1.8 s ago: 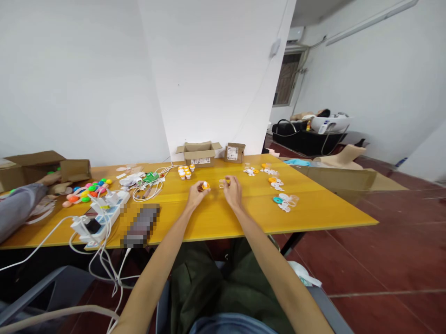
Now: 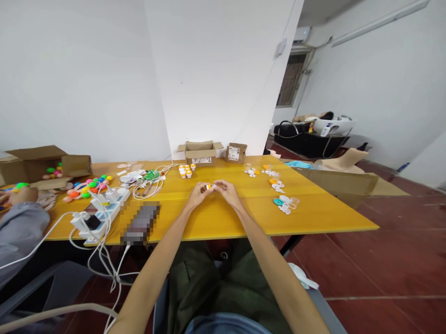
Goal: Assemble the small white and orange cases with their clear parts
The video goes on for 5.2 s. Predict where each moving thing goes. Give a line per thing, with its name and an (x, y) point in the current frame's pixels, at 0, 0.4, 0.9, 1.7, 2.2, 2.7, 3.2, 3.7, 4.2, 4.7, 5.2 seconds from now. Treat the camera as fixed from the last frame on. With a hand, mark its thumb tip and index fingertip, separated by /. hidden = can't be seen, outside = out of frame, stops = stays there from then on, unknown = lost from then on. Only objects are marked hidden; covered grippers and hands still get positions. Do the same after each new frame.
left hand: (214, 189)/(211, 187) (211, 185)/(210, 188) (207, 180)/(207, 190) (209, 181)/(206, 191) (208, 180)/(206, 191) (207, 179)/(204, 192) (208, 181)/(206, 192) (209, 184)/(207, 189) (207, 180)/(205, 191) stops
right hand: (211, 188)/(212, 185) (210, 190)/(211, 186) (208, 191)/(209, 187) (208, 188)/(208, 190) stops

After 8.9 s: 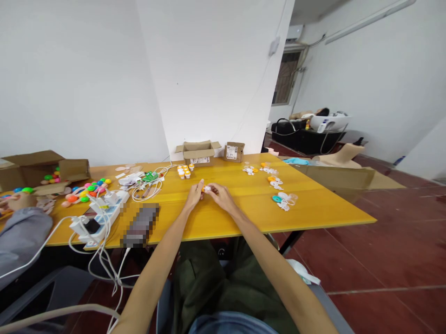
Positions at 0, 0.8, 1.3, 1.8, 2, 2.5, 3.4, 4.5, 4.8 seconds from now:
left hand: (206, 178)/(203, 193) (204, 179)/(201, 196) (207, 179)/(203, 192) (208, 182)/(204, 189) (207, 180)/(204, 190) (208, 179)/(205, 191) (208, 182)/(204, 190) (209, 183)/(207, 189) (210, 185)/(209, 186)
right hand: (204, 191)/(203, 190) (205, 193)/(202, 189) (204, 191)/(206, 194) (206, 188)/(205, 190) (206, 189)/(204, 187) (208, 190)/(205, 188) (207, 189)/(205, 188) (207, 187)/(209, 195) (209, 183)/(211, 196)

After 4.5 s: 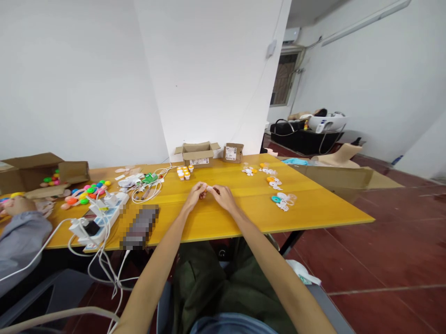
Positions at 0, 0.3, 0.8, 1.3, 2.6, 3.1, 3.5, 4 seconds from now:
left hand: (208, 184)/(206, 190) (209, 186)/(208, 187) (213, 196)/(209, 189) stops

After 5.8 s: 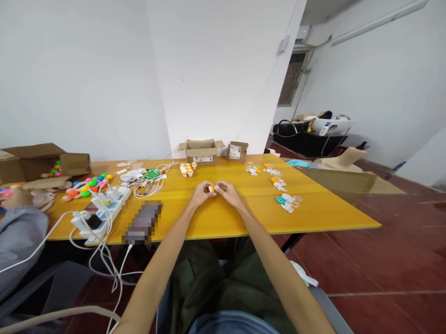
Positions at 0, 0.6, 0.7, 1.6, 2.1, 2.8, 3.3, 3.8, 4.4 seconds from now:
left hand: (217, 195)/(213, 188) (217, 187)/(214, 189) (216, 186)/(214, 189) (216, 193)/(217, 190) (215, 194)/(215, 190) (214, 196)/(215, 191) (217, 193)/(217, 188) (216, 187)/(215, 188) (210, 177)/(208, 191)
right hand: (213, 189)/(212, 187) (213, 185)/(213, 190) (213, 186)/(213, 189) (212, 188)/(213, 188) (213, 185)/(215, 191) (213, 185)/(216, 195) (215, 183)/(219, 196) (215, 180)/(216, 194) (211, 189)/(209, 186)

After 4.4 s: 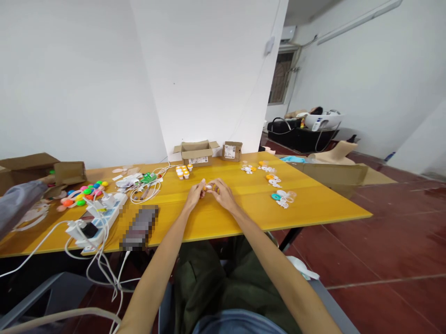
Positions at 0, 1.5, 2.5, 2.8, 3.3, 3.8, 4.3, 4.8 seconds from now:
left hand: (206, 178)/(204, 193) (206, 177)/(203, 194) (208, 182)/(205, 192) (208, 182)/(204, 192) (206, 180)/(204, 191) (209, 183)/(206, 190) stops
right hand: (208, 190)/(205, 187) (205, 188)/(207, 190) (208, 185)/(210, 193) (207, 186)/(207, 190) (207, 189)/(204, 187) (208, 185)/(207, 191) (210, 181)/(215, 196) (209, 185)/(208, 185)

